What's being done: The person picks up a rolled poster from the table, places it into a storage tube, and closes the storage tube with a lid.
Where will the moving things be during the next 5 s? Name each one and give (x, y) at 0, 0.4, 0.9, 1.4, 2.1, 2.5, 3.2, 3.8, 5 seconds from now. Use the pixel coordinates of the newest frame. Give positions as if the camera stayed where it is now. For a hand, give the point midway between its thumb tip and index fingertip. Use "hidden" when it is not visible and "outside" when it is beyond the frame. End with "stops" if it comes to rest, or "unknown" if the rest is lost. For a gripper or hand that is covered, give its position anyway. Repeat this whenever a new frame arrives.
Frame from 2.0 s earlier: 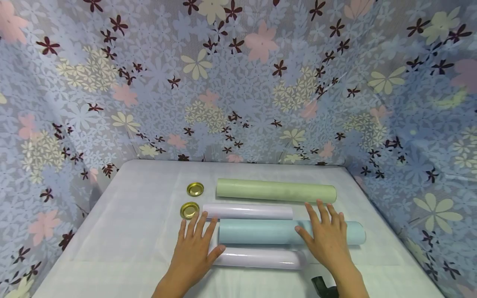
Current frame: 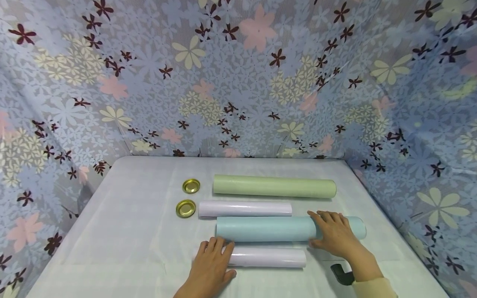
white rolled poster: (250, 257) (250, 256) (252, 258) (252, 261) (251, 261) (251, 261) (246, 260) (242, 257) (220, 246)
light blue storage tube: (291, 228) (290, 228) (291, 226) (291, 226) (290, 225) (290, 226) (291, 226) (294, 222) (303, 214)
left hand: (240, 256) (241, 257) (242, 257) (242, 261) (240, 261) (240, 260) (234, 259) (231, 255) (211, 245)
right hand: (314, 226) (312, 227) (312, 226) (312, 226) (312, 226) (312, 225) (313, 225) (316, 221) (325, 214)

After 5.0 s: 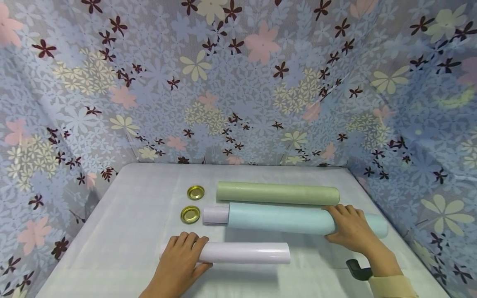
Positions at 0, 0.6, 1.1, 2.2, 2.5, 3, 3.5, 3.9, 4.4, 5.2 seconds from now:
white rolled poster: (225, 252) (210, 247) (197, 238) (176, 227) (172, 225) (166, 219) (160, 215) (162, 214) (166, 213) (176, 213)
light blue storage tube: (307, 221) (311, 219) (315, 215) (324, 212) (325, 211) (327, 212) (328, 212) (329, 212) (326, 213) (321, 212)
left hand: (216, 251) (201, 246) (190, 239) (171, 229) (166, 226) (160, 220) (156, 216) (161, 214) (163, 214) (170, 213)
right hand: (329, 221) (332, 219) (335, 215) (343, 213) (344, 213) (346, 213) (348, 213) (349, 213) (347, 213) (343, 212)

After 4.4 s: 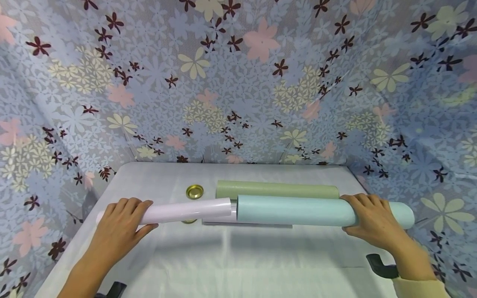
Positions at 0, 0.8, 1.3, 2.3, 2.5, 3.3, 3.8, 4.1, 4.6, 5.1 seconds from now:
white rolled poster: (165, 213) (174, 213) (182, 212) (191, 213) (194, 213) (204, 213) stops
light blue storage tube: (326, 212) (321, 211) (319, 211) (312, 211) (310, 210) (305, 211) (303, 212) (302, 212) stops
left hand: (162, 214) (169, 214) (176, 212) (185, 214) (188, 213) (197, 213) (203, 214) (205, 215) (209, 216) (213, 217)
right hand: (347, 212) (343, 211) (341, 211) (335, 211) (333, 210) (329, 211) (327, 211) stops

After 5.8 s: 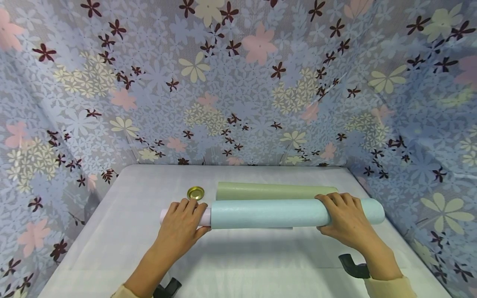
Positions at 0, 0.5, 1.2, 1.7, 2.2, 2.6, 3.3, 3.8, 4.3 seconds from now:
white rolled poster: (206, 217) (206, 217) (197, 216) (194, 216) stops
left hand: (215, 217) (213, 218) (194, 214) (180, 215) (174, 216) (173, 216) (171, 215) (176, 216) (184, 216)

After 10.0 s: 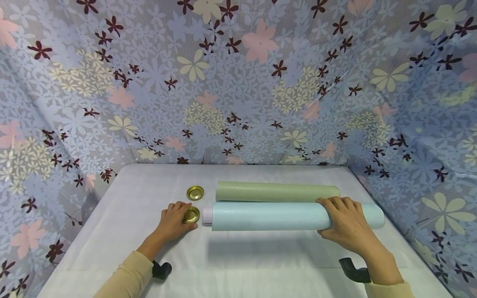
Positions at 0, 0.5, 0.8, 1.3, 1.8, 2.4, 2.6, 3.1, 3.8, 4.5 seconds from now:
gold metal lid: (190, 215) (190, 215) (190, 215) (189, 214) (187, 212) (185, 209) (185, 208) (184, 208) (191, 211) (202, 212)
left hand: (201, 213) (201, 213) (200, 212) (200, 212) (197, 208) (198, 205) (198, 204) (197, 203) (203, 207) (212, 209)

